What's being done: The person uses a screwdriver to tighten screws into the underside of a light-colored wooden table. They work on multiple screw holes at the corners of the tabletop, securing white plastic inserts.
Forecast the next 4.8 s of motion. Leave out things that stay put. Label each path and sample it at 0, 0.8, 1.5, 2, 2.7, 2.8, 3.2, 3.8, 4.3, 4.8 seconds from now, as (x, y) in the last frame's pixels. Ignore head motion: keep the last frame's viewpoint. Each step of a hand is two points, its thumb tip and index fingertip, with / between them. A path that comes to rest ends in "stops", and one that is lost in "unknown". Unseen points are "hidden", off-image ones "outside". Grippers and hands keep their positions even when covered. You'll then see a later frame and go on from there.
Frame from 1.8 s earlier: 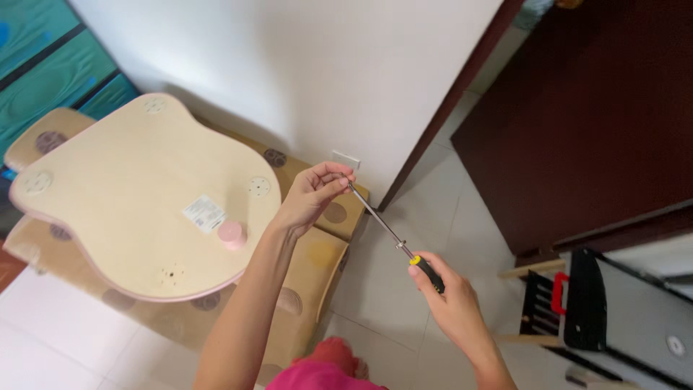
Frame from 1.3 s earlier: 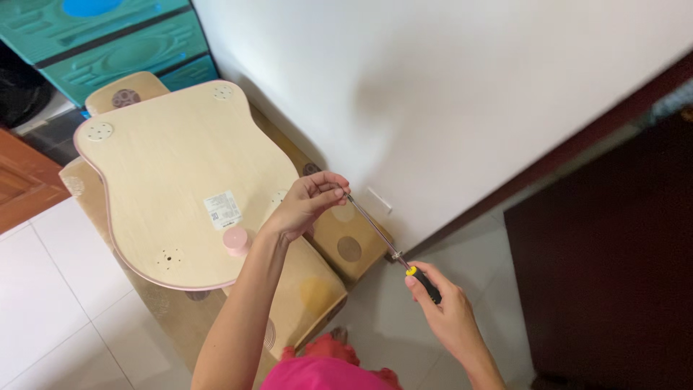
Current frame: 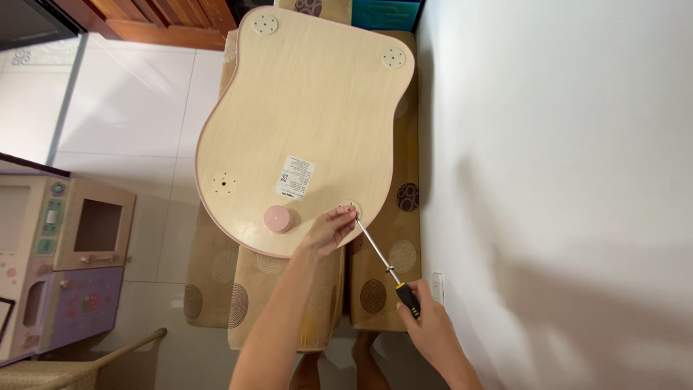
black and yellow screwdriver: (395, 277) (374, 249) (384, 236) (394, 235) (395, 234) (396, 234) (395, 229) (388, 218) stops
small dark screw: (355, 218) (341, 217) (352, 201) stops
left hand: (352, 214)/(355, 210) (321, 208)/(322, 206) (339, 207)/(343, 201) (354, 212)/(355, 208) (356, 212)/(357, 208) (357, 212)/(358, 208) (360, 210)/(360, 208) stops
right hand: (398, 303)/(407, 294) (379, 263)/(384, 257) (388, 250)/(392, 245) (400, 250)/(405, 241) (403, 248)/(407, 238) (404, 247)/(407, 237) (404, 243)/(407, 232) (398, 229)/(399, 224) stops

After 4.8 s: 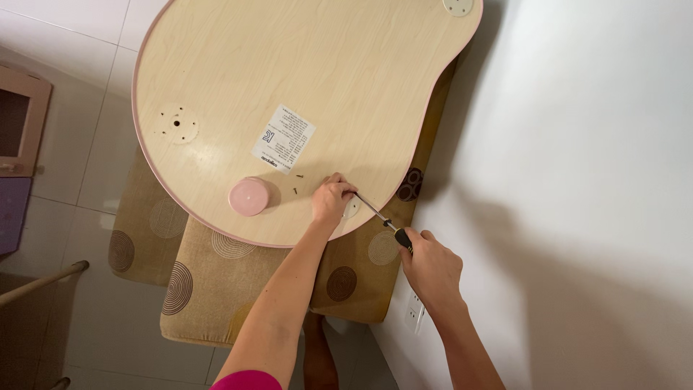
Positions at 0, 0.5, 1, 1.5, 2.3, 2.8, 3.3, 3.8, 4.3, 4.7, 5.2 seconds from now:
black and yellow screwdriver: (393, 227) (390, 228) (390, 224) (388, 227) (382, 210) (374, 208) stops
small dark screw: (353, 192) (352, 196) (353, 198) (351, 197) (346, 196) (344, 199) (342, 202) stops
left hand: (353, 195)/(354, 192) (347, 208)/(348, 193) (348, 216)/(347, 198) (350, 199)/(349, 198) (349, 199)/(349, 195) (350, 198)/(350, 196) (340, 221)/(342, 209) (319, 241)/(334, 214) (317, 243)/(334, 214) (315, 249)/(336, 215) (321, 238)/(337, 212)
right hand: (403, 247)/(406, 238) (403, 245)/(411, 236) (401, 237)/(410, 233) (399, 240)/(407, 233) (411, 229)/(405, 223) (390, 219)/(393, 207) (394, 214)/(392, 201) (404, 212)/(400, 205) (387, 214)/(396, 204) (394, 225)/(392, 203) (387, 215)/(400, 211)

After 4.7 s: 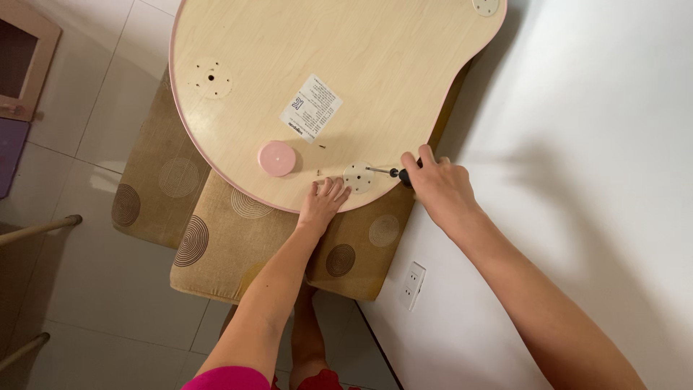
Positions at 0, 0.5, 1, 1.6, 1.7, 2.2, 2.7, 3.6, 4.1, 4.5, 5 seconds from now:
right hand: (417, 189)/(418, 167) (409, 181)/(423, 178) (400, 179)/(420, 181) (407, 176)/(423, 176) (411, 179)/(422, 173) (413, 177)/(411, 166) (405, 176)/(420, 167) (405, 177)/(418, 167) (398, 178)/(423, 175) (405, 181)/(419, 166) (406, 183)/(419, 176)

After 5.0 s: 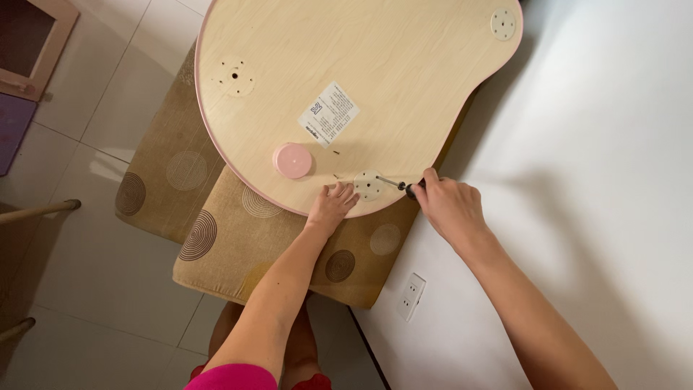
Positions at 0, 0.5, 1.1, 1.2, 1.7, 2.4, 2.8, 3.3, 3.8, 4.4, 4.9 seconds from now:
black and yellow screwdriver: (406, 187) (404, 187) (394, 185) (394, 185) (399, 182) (406, 196) (419, 187) (433, 231) (438, 229) (433, 226) (413, 211)
small dark screw: (336, 177) (336, 177) (336, 177) (336, 177) (336, 177) hidden hidden (371, 174) (375, 170) (373, 181) (372, 181)
left hand: (334, 217)/(357, 194) (335, 214)/(356, 192) (331, 215)/(355, 192) (334, 212)/(356, 190) (332, 214)/(355, 191) (326, 185)/(335, 173) (326, 183)/(332, 182) (366, 176)/(367, 171) (371, 172)/(370, 169) (370, 180)/(370, 178) (366, 184)/(366, 182)
right hand: (417, 196)/(430, 190) (423, 199)/(422, 182) (396, 196)/(412, 183) (396, 201)/(409, 188) (403, 182)/(420, 184) (408, 210)/(421, 201) (426, 188)/(438, 187) (463, 264)/(464, 251) (468, 265)/(470, 250) (459, 252)/(462, 240) (426, 231)/(432, 221)

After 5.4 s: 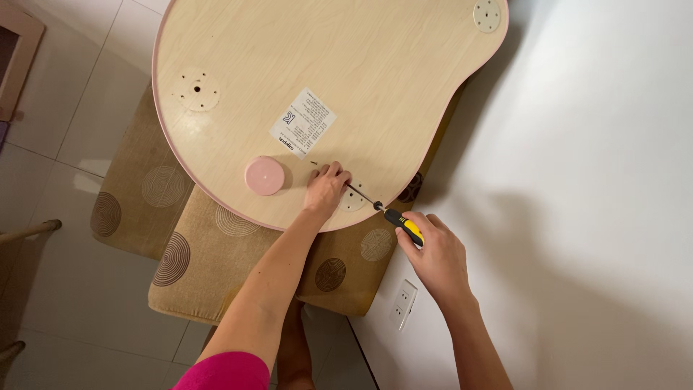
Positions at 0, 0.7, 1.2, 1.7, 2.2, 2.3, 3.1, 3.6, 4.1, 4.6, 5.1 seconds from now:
black and yellow screwdriver: (386, 211) (378, 191) (378, 191) (378, 192) (378, 198) (373, 192) (374, 187) (378, 195) stops
left hand: (347, 187)/(348, 183) (321, 223)/(341, 191) (323, 222)/(345, 195) (322, 222)/(345, 196) stops
right hand: (399, 230)/(405, 220) (388, 200)/(402, 186) (391, 198)/(405, 188) (393, 209)/(400, 180) (387, 198)/(404, 194) (389, 199)/(396, 183) (389, 197)/(411, 201) (389, 197)/(408, 193) (392, 193)/(402, 183) (395, 213)/(390, 192) (404, 204)/(397, 191)

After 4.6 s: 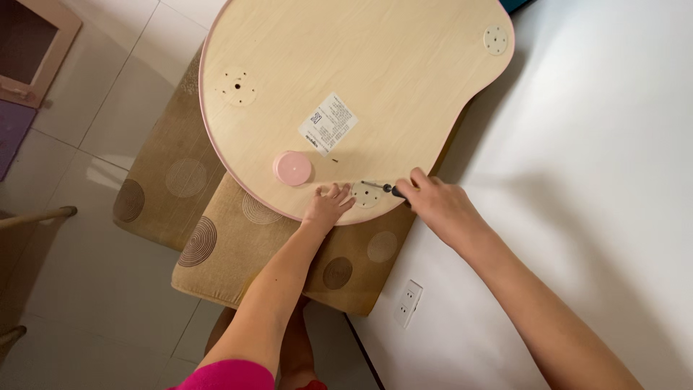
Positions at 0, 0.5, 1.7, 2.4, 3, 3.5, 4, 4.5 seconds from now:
left hand: (330, 216)/(355, 196) (331, 215)/(355, 197) (327, 220)/(353, 199) (325, 219)/(353, 198) (326, 219)/(353, 198) (326, 212)/(350, 193) (335, 168)/(339, 160) (328, 172)/(336, 161)
right hand: (412, 207)/(409, 188) (420, 200)/(414, 188) (412, 198)/(429, 193) (408, 200)/(419, 194) (415, 204)/(420, 187) (406, 191)/(423, 186) (403, 194)/(420, 191) (415, 214)/(427, 208)

